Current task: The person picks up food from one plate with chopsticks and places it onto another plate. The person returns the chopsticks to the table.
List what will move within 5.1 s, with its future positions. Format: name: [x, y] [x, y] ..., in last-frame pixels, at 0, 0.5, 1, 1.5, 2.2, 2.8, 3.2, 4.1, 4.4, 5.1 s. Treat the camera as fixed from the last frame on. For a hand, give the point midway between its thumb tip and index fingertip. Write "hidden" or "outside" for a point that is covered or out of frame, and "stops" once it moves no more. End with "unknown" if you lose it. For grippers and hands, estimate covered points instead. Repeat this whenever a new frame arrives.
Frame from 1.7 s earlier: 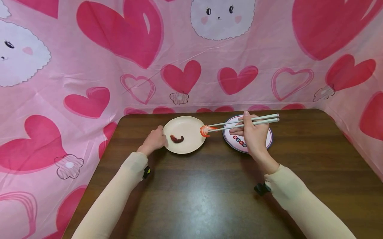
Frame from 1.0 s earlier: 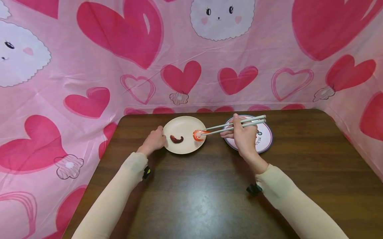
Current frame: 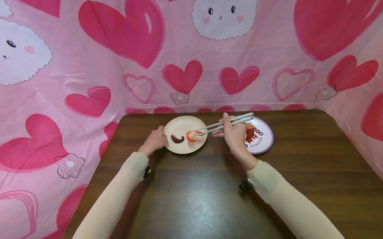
pair of pale chopsticks: [223, 125] [219, 126] [215, 127] [213, 129] [212, 131] [211, 131] [212, 131] [210, 132] [212, 132] [216, 130]
orange and white shrimp: [192, 135] [190, 137] [188, 139] [187, 141] stops
right hand: [223, 116] [218, 117] [214, 118] [212, 121] [210, 123] [210, 124] [210, 124] [208, 124] [209, 124] [214, 123]

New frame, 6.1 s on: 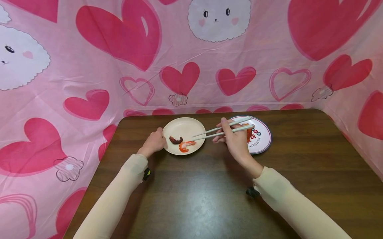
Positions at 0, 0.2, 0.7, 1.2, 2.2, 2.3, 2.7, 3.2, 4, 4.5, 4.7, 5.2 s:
pair of pale chopsticks: [223, 130] [224, 130] [225, 130] [229, 130] [253, 124] [257, 123] [268, 123] [274, 125] [271, 128] [269, 128] stops
right hand: [220, 122] [221, 122] [223, 123] [226, 123] [251, 116] [255, 115] [266, 114] [271, 117] [269, 120] stops

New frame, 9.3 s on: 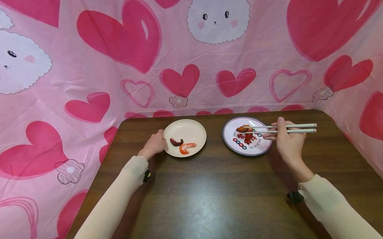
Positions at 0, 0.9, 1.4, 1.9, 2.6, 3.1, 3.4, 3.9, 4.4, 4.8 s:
pair of pale chopsticks: [279, 129] [277, 127] [273, 127] [268, 125] [259, 125] [252, 125] [248, 125] [243, 125] [237, 125] [233, 126]
round brown food piece: [241, 129] [237, 128] [234, 128] [230, 127] [223, 128] [218, 128] [215, 129] [211, 130] [206, 131] [203, 132]
right hand: [278, 121] [274, 119] [270, 118] [265, 117] [256, 117] [249, 117] [245, 117] [240, 117] [235, 118] [230, 119]

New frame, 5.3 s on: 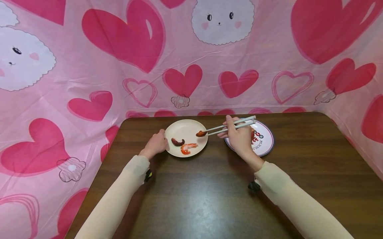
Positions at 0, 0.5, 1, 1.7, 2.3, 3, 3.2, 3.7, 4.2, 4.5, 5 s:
pair of pale chopsticks: [229, 127] [223, 127] [218, 128] [214, 128] [213, 130] [212, 130] [213, 130] [212, 130] [213, 131] [215, 130] [216, 131]
round brown food piece: [201, 133] [197, 135] [193, 135] [192, 136] stops
right hand: [226, 119] [220, 121] [214, 121] [211, 122] [209, 123] [209, 124] [209, 125] [208, 124] [208, 124] [210, 125] [212, 126]

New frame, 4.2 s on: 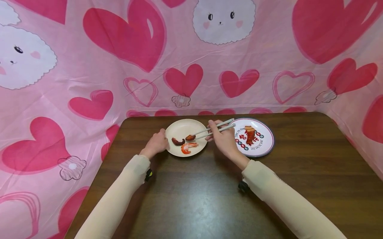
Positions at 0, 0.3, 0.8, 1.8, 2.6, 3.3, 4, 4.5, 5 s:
pair of pale chopsticks: [214, 130] [215, 130] [217, 131] [219, 132] [223, 133] [225, 133] [226, 134] [227, 134] [233, 134]
right hand: [208, 124] [210, 124] [213, 126] [214, 127] [219, 127] [221, 127] [222, 127] [225, 127] [230, 127]

